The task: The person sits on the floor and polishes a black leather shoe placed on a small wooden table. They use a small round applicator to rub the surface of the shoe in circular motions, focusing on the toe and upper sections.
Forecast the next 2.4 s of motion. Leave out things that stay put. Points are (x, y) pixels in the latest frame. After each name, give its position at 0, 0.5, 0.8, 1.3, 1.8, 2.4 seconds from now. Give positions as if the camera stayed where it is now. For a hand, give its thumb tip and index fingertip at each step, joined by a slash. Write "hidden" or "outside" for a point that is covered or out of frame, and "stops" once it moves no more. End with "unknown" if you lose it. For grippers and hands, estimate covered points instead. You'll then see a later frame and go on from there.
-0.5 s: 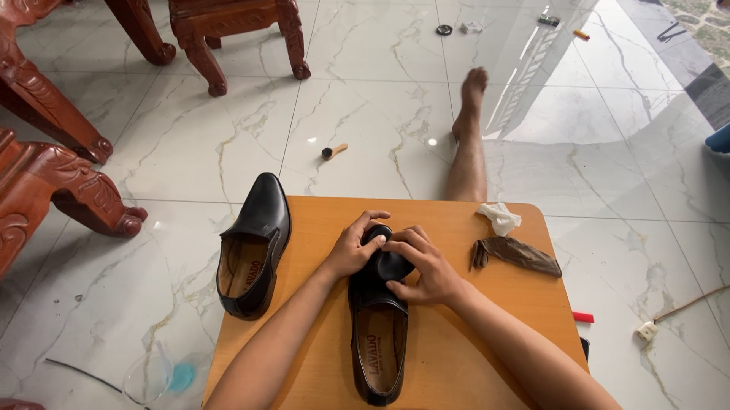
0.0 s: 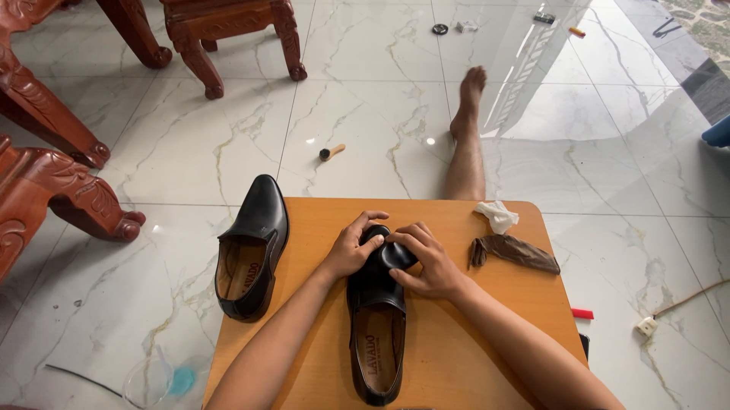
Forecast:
round black polish applicator: (398, 256) (405, 239) (404, 242) stops
right hand: (387, 269)/(386, 237) (395, 248)/(398, 223) (390, 253)/(398, 227) (390, 254)/(399, 226) (393, 255)/(398, 228) (394, 258)/(398, 234)

